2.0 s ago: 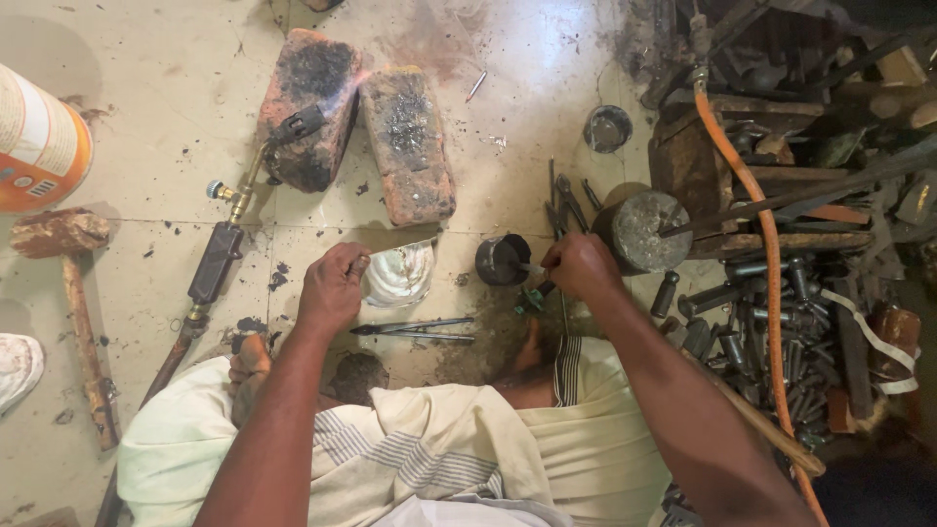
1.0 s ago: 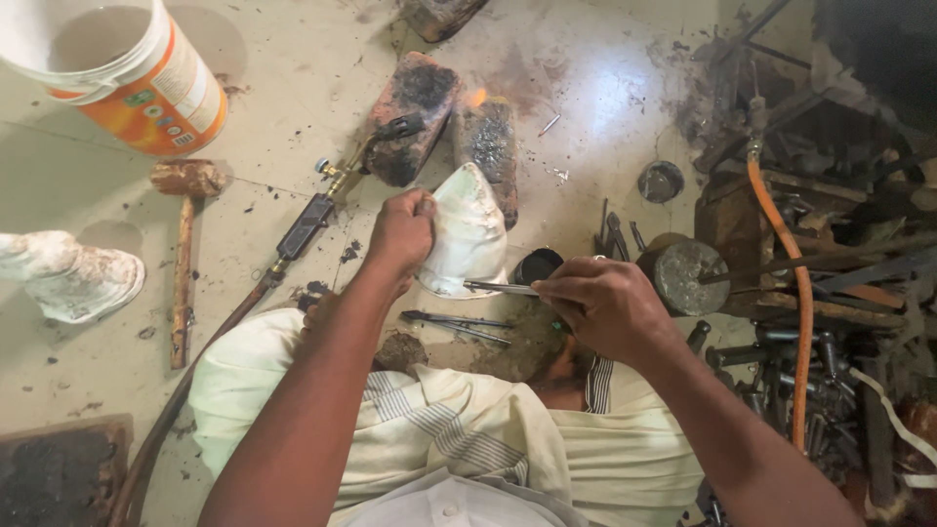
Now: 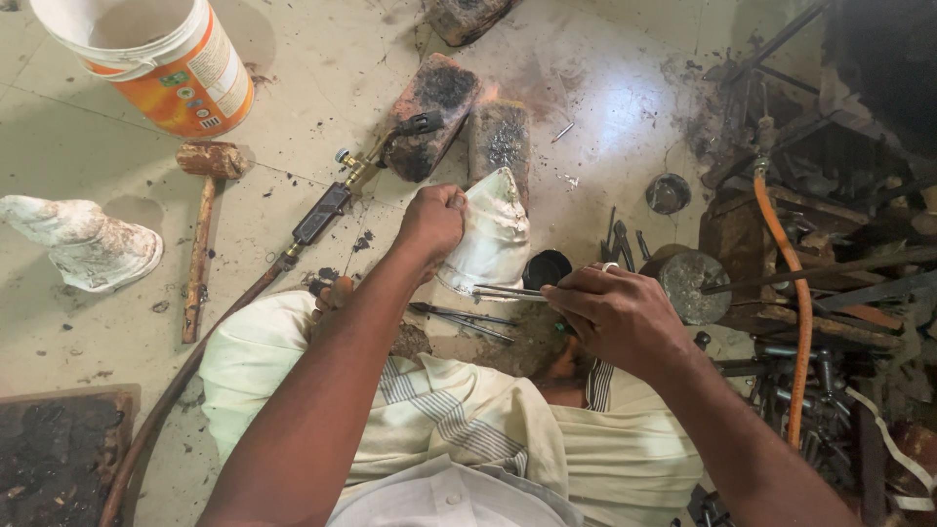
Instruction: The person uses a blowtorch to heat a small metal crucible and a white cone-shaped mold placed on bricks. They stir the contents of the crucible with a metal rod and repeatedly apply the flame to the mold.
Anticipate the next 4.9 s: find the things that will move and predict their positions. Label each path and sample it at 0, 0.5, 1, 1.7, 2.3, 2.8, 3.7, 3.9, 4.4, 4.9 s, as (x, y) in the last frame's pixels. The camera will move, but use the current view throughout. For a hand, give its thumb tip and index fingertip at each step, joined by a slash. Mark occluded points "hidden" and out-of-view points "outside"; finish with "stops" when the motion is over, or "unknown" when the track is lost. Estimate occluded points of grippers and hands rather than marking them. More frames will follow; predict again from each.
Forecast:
white cone-shaped mold: (489, 237) (484, 240) (485, 241) (470, 230) (445, 221) (423, 204) (401, 196) (399, 193) (356, 175) (340, 177)
long steel tweezers: (515, 293) (529, 295) (516, 304) (563, 292) (573, 280) (478, 328) (515, 319) (524, 315) (476, 273) (498, 298)
long black metal pliers: (461, 319) (461, 319) (461, 319) (461, 319) (461, 319) (461, 319) (471, 293) (473, 289) (467, 285) (487, 328)
left hand: (461, 197)/(468, 216) (455, 204)/(463, 220) (457, 203)/(463, 219) (438, 198)/(447, 198) (412, 190)/(422, 204) (381, 175)/(394, 189) (360, 169)/(375, 182) (355, 167)/(371, 175) (301, 144)/(316, 156) (284, 147)/(296, 156)
right hand: (562, 312)/(546, 294) (565, 310)/(557, 297) (554, 320)/(545, 308) (596, 315)/(592, 301) (588, 285)/(587, 276) (512, 340)/(505, 331) (536, 330)/(528, 321) (543, 330)/(538, 319) (463, 305)/(496, 274) (508, 325)/(509, 306)

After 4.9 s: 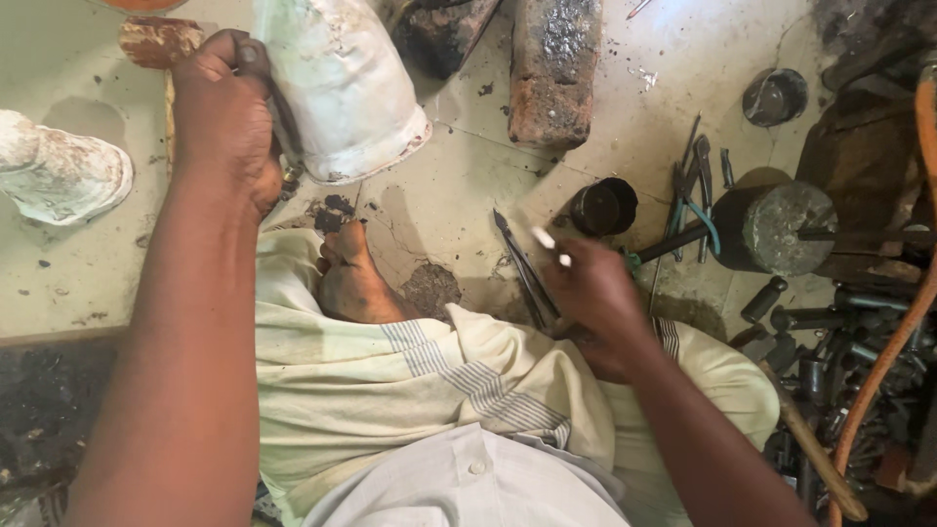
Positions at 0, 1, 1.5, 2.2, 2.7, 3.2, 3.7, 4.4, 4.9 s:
white cone-shaped mold: (344, 85) (442, 134) (441, 142) (456, 152) (466, 156) (495, 152) (498, 153) (466, 139) (464, 163)
long steel tweezers: (543, 239) (634, 216) (621, 222) (627, 238) (634, 246) (597, 252) (591, 261) (711, 220) (637, 246)
left hand: (260, 38)/(279, 53) (389, 89)/(403, 108) (387, 90)/(404, 103) (407, 104)/(423, 116) (421, 110)/(435, 124) (453, 103)/(467, 117) (457, 100)/(474, 113) (430, 77)/(443, 94) (431, 99)/(439, 125)
right hand: (554, 272)/(556, 247) (662, 224)/(654, 226) (638, 240)/(637, 225) (652, 243)/(645, 237) (654, 258)/(651, 241) (650, 285)/(640, 269) (661, 308)/(636, 275) (747, 254)/(747, 229) (661, 253)/(657, 259)

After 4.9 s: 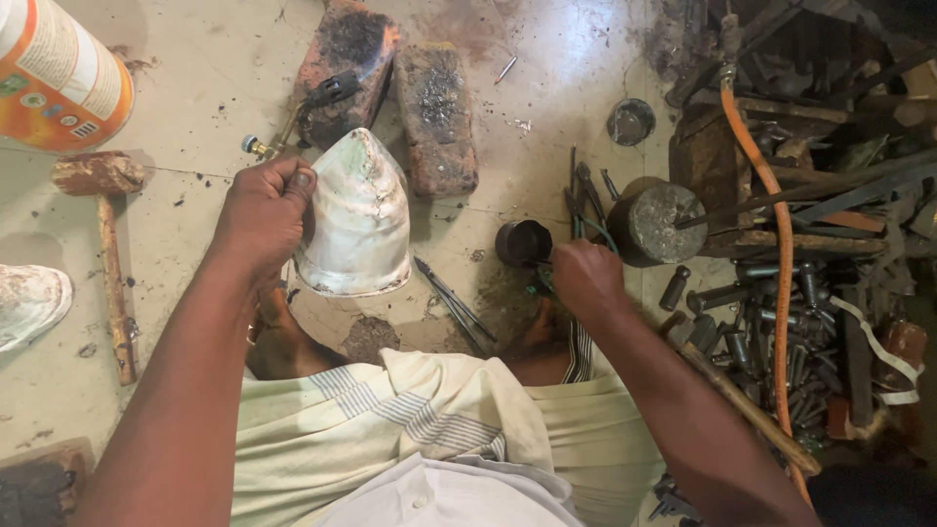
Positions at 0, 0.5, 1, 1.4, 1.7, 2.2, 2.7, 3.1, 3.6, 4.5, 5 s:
white cone-shaped mold: (356, 217) (365, 217) (362, 210) (389, 213) (395, 204) (411, 186) (398, 177) (389, 174) (379, 197) (383, 198) (393, 203)
long steel tweezers: (545, 261) (543, 268) (555, 233) (466, 280) (461, 280) (452, 266) (433, 259) (445, 253) (554, 251) (553, 262) (511, 264)
left hand: (315, 171)/(327, 190) (326, 173)/(339, 191) (319, 177)/(331, 175) (342, 171)/(352, 184) (351, 162)/(366, 177) (364, 156)/(379, 173) (357, 164)/(366, 164) (348, 165)/(362, 159) (334, 188)/(349, 192) (336, 183)/(351, 191) (342, 176)/(359, 176)
right hand: (565, 262)/(565, 267) (566, 269)/(557, 267) (581, 255)/(579, 238) (520, 288)/(506, 277) (526, 292)/(500, 277) (525, 287)/(492, 267) (499, 286)/(468, 259) (487, 264)/(481, 257) (569, 258)/(565, 252) (572, 265)/(565, 254) (562, 274)/(555, 264)

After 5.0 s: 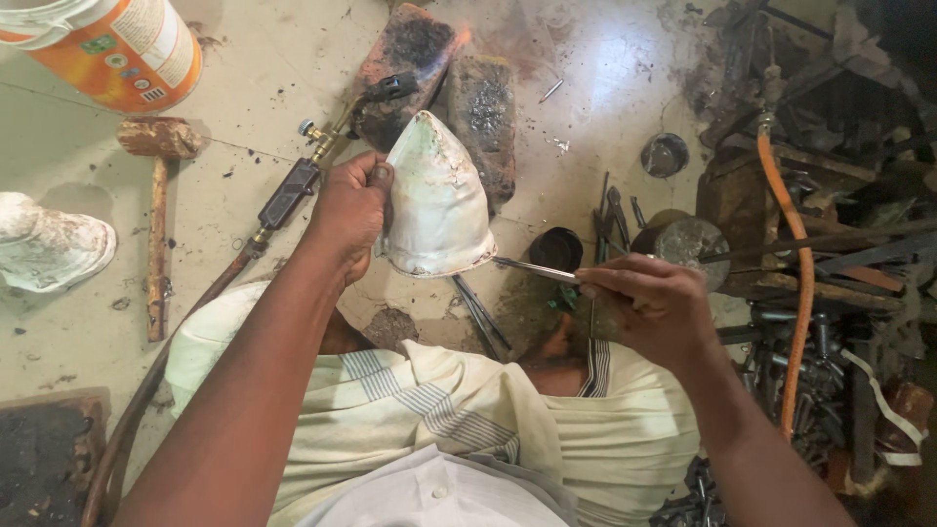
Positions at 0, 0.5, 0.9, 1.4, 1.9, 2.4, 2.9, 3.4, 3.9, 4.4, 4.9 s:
white cone-shaped mold: (438, 199) (435, 203) (437, 206) (434, 211) (409, 219) (396, 232) (393, 237) (403, 240) (400, 232) (426, 238) (426, 232)
long steel tweezers: (545, 271) (521, 273) (519, 275) (530, 279) (611, 249) (600, 260) (581, 273) (591, 287) (589, 254) (506, 307) (511, 311)
left hand: (394, 167)/(409, 169) (396, 168)/(414, 176) (400, 165)/(416, 176) (394, 165)/(408, 178) (374, 156)/(389, 174) (358, 169)/(381, 180) (354, 177)/(368, 192) (367, 180)/(381, 197) (361, 175)/(380, 189) (386, 180)/(407, 191) (386, 174)/(411, 181)
right hand: (594, 287)/(589, 277) (579, 284)/(560, 275) (584, 288)/(561, 276) (593, 283)/(578, 276) (639, 271)/(643, 249) (624, 272)/(623, 258) (600, 277)/(595, 275) (611, 302)/(606, 297) (616, 271)/(616, 252) (566, 317)/(553, 304) (575, 320)/(559, 305)

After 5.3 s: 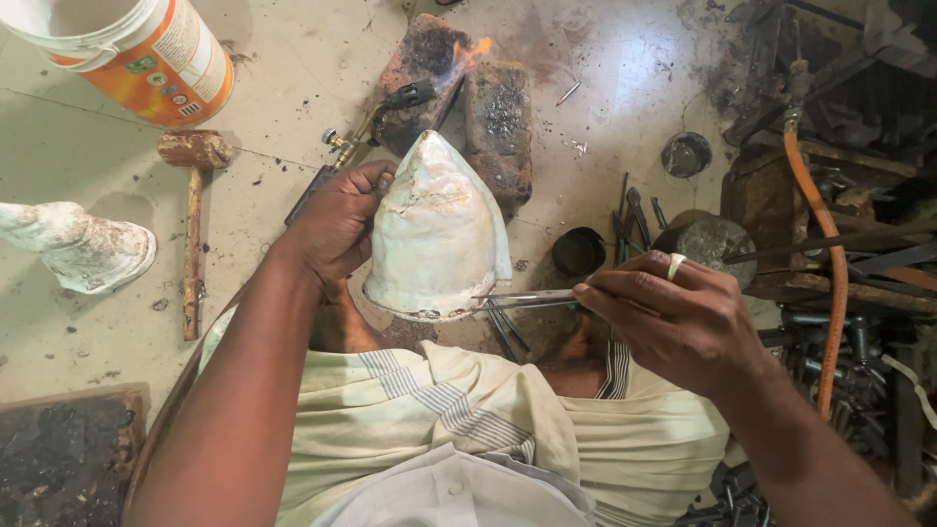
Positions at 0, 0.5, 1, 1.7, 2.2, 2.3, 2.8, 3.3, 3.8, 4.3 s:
white cone-shaped mold: (435, 230) (431, 230) (420, 216) (408, 185) (420, 180) (429, 180) (463, 186) (478, 176) (478, 170) (484, 169)
long steel tweezers: (534, 297) (547, 283) (617, 275) (604, 292) (614, 260) (621, 250) (537, 261) (535, 251) (545, 243) (561, 240)
left hand: (396, 176)/(416, 182) (394, 180)/(411, 183) (363, 167)/(385, 164) (334, 158)/(351, 166) (356, 158)/(368, 155) (367, 157)/(381, 152) (412, 159)/(428, 164) (429, 162)/(446, 165) (440, 174)/(458, 170) (450, 180)/(463, 168)
right hand: (593, 307)/(579, 294) (605, 292)/(592, 286) (642, 285)/(638, 275) (623, 301)/(617, 300) (637, 274)/(635, 261) (647, 272)/(646, 255) (608, 277)/(572, 257) (610, 272)/(575, 248) (612, 267)/(579, 244) (612, 264)/(597, 250)

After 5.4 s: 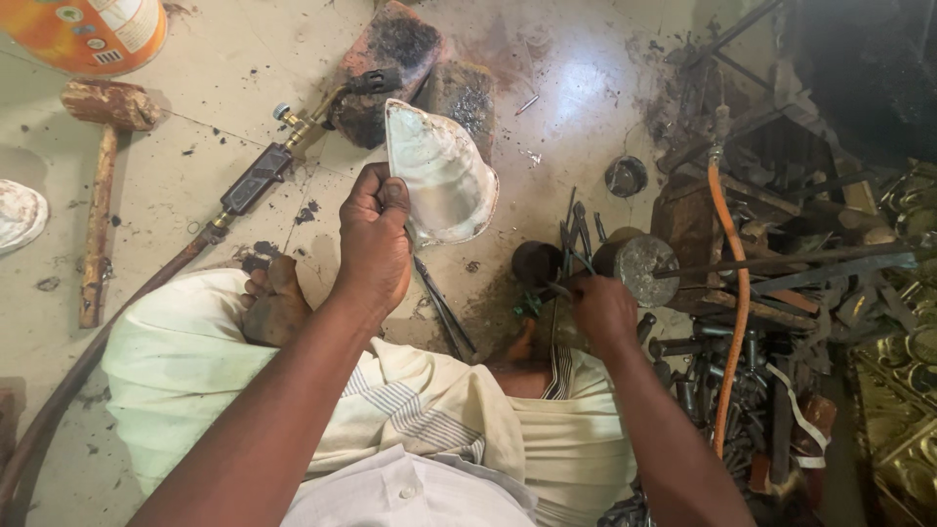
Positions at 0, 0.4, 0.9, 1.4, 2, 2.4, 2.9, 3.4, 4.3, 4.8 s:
white cone-shaped mold: (441, 173) (441, 172) (451, 178) (455, 174) (454, 180) (432, 217) (429, 216) (433, 198) (471, 158) (474, 156)
long steel tweezers: (562, 290) (566, 254) (523, 252) (525, 249) (594, 234) (584, 250) (571, 273) (518, 140) (551, 141) (556, 140)
gas blowtorch with black handle: (256, 179) (256, 179) (256, 179) (256, 179) (256, 179) (256, 179) (256, 179) (256, 179) (256, 179) (275, 103)
left hand: (402, 179)/(414, 169) (402, 172)/(412, 164) (414, 176)/(427, 171) (417, 175)/(426, 163) (408, 188)/(412, 174) (399, 177)/(415, 184) (417, 164)/(429, 172) (438, 136)/(444, 140) (323, 137)/(253, 62) (303, 101)/(269, 12)
right hand: (577, 296)/(572, 287) (597, 279)/(596, 262) (582, 274)/(556, 253) (586, 267)/(563, 248) (645, 255)/(641, 241) (606, 287)/(608, 274) (541, 278)/(548, 265) (499, 171)/(493, 178) (527, 154)/(524, 159) (536, 155)/(532, 158)

